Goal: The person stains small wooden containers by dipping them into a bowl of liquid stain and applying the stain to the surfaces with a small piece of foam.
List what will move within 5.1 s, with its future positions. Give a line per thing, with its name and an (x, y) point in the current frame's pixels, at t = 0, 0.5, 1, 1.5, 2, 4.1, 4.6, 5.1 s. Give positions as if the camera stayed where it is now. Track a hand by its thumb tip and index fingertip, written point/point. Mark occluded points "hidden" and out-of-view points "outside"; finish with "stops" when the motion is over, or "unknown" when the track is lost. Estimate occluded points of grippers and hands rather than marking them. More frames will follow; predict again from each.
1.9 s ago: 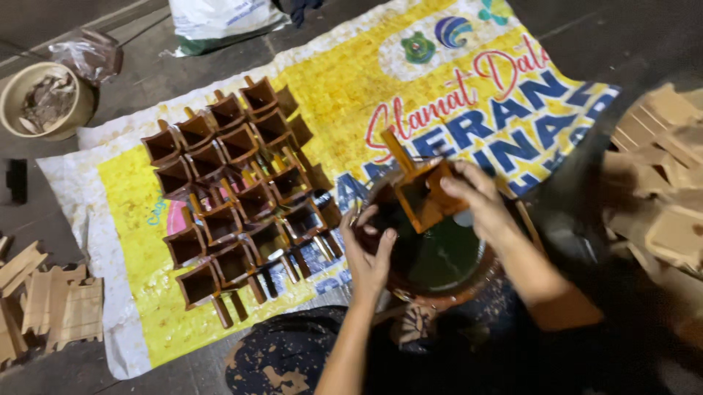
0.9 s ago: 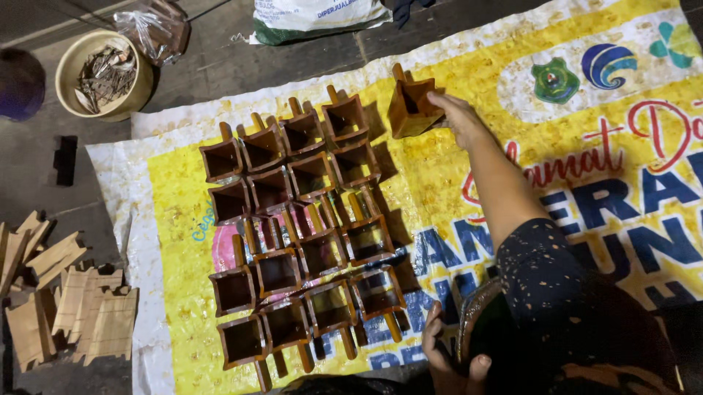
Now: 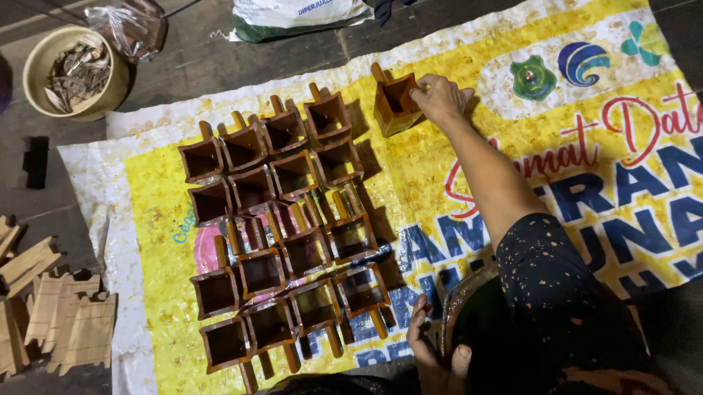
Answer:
small wooden container with handle: hidden hidden hidden hidden hidden outside (538, 345) (525, 348)
left hand: (463, 344)/(427, 308) (465, 345)/(427, 308) (467, 348)/(424, 305) (458, 354)/(416, 324) outside/(425, 390) outside/(374, 387) outside/(375, 385) outside/(378, 385)
right hand: (411, 90)/(414, 92) (413, 93)/(421, 87) (424, 85)/(436, 90) outside outside outside (587, 373)/(605, 369) (549, 360)/(553, 357)

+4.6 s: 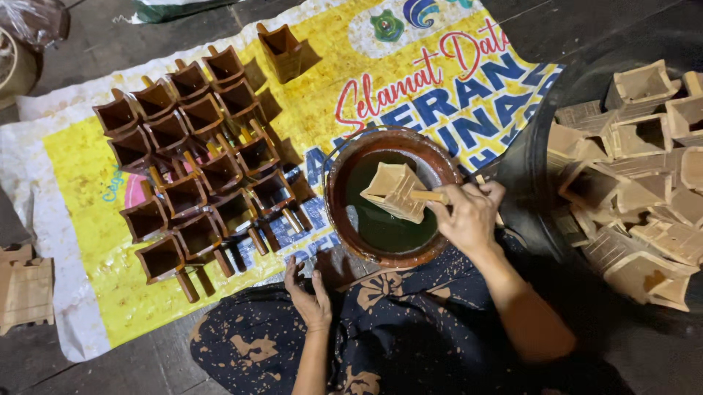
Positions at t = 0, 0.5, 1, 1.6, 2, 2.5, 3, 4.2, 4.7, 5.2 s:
small wooden container with handle: (397, 192) (394, 202) (388, 201) (392, 182) (391, 181) (397, 179) (397, 190) (402, 185) (419, 156) (402, 189)
left hand: (313, 274)/(293, 262) (317, 270)/(296, 263) (316, 271)/(295, 263) (364, 227)/(337, 213) (369, 191)/(343, 197) (386, 190)/(340, 187) (403, 205)/(359, 194) (390, 203)/(347, 187) (406, 200)/(351, 165) (391, 213)/(355, 177)
right hand: (430, 201)/(437, 192) (411, 206)/(412, 201) (403, 200)/(405, 201) (429, 207)/(437, 199) (428, 221)/(439, 216) (422, 226)/(429, 214) (452, 218)/(458, 209) (415, 178)/(407, 146) (443, 179)/(430, 119) (412, 185)/(419, 147)

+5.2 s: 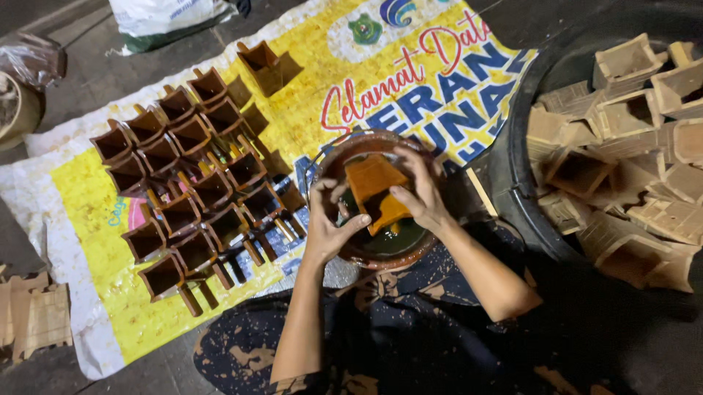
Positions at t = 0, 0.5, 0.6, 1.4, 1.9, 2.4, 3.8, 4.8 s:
small wooden container with handle: (379, 191) (391, 190) (382, 194) (387, 192) (382, 194) (383, 193) (378, 194) (296, 79)
left hand: (368, 216)/(333, 183) (378, 228)/(337, 182) (370, 212)/(335, 185) (377, 214)/(343, 175) (370, 208)/(343, 182) (372, 216)/(340, 179) (371, 210)/(333, 183) (328, 214)/(292, 205)
right hand: (388, 186)/(394, 147) (408, 213)/(426, 157) (396, 188)/(405, 155) (409, 194)/(416, 159) (396, 181)/(401, 153) (399, 190)/(408, 153) (393, 184)/(398, 154) (299, 61)/(314, 59)

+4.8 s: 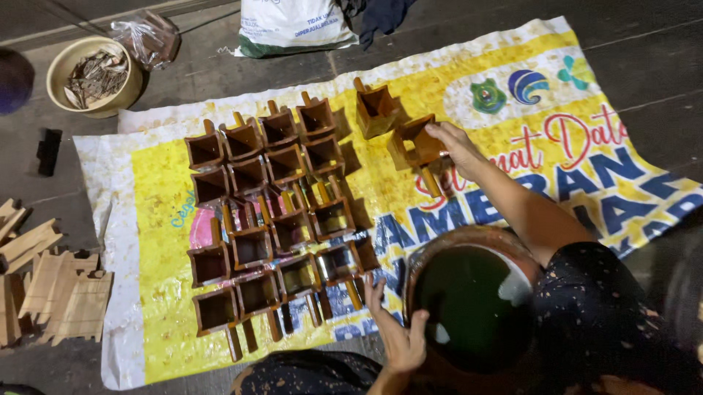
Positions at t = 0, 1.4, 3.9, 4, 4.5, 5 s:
small wooden container with handle: (416, 144) (391, 139) stops
small wooden container with handle: hidden hidden outside outside (591, 394) (518, 344)
right hand: (427, 128)/(433, 122) (396, 125)/(409, 128) outside outside (593, 351)/(583, 352) (590, 359)/(580, 320)

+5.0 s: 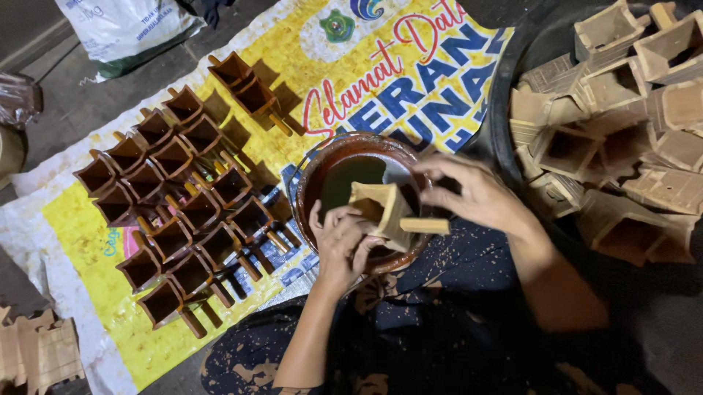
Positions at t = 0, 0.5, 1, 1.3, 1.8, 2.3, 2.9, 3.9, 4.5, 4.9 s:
small wooden container with handle: (381, 215) (365, 207) (370, 201) (367, 202) (364, 205) (369, 204) (363, 179) (367, 182) (372, 197) (372, 199)
left hand: (384, 241)/(376, 233) (363, 227)/(357, 222) (293, 255)/(284, 244) (297, 278)/(292, 270) (294, 277)/(292, 270) (286, 267)/(274, 261) (340, 214)/(316, 212) (348, 195)/(308, 201) (377, 205)/(334, 203) (378, 207)/(334, 204)
right hand: (421, 198)/(407, 172) (399, 216)/(397, 205) (388, 206)/(385, 201) (372, 206)/(379, 199) (370, 207)/(377, 200) (377, 203)/(382, 199) (401, 204)/(408, 195) (397, 224)/(404, 205) (421, 207)/(431, 190) (422, 205)/(427, 190)

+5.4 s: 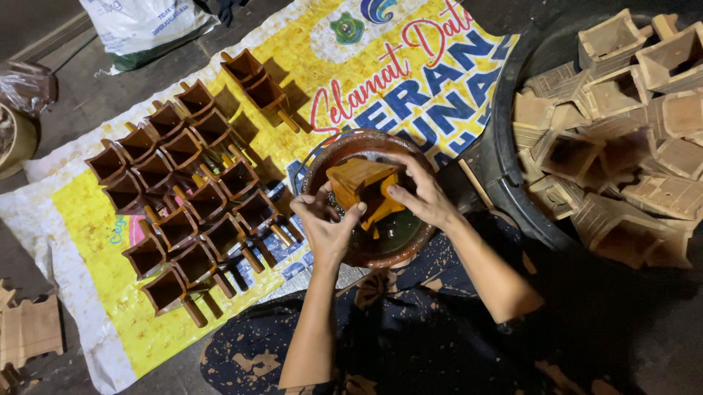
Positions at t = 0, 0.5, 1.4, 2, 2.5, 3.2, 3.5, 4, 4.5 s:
left hand: (363, 203)/(317, 200) (359, 206)/(312, 198) (365, 220)/(323, 196) (355, 214)/(324, 198) (360, 223)/(326, 192) (358, 219)/(325, 192) (358, 218)/(321, 190) (361, 211)/(328, 186) (366, 217)/(321, 186)
right hand: (385, 189)/(385, 156) (374, 186)/(366, 152) (380, 199)/(386, 154) (374, 194)/(381, 157) (381, 202)/(389, 158) (375, 196)/(386, 154) stops

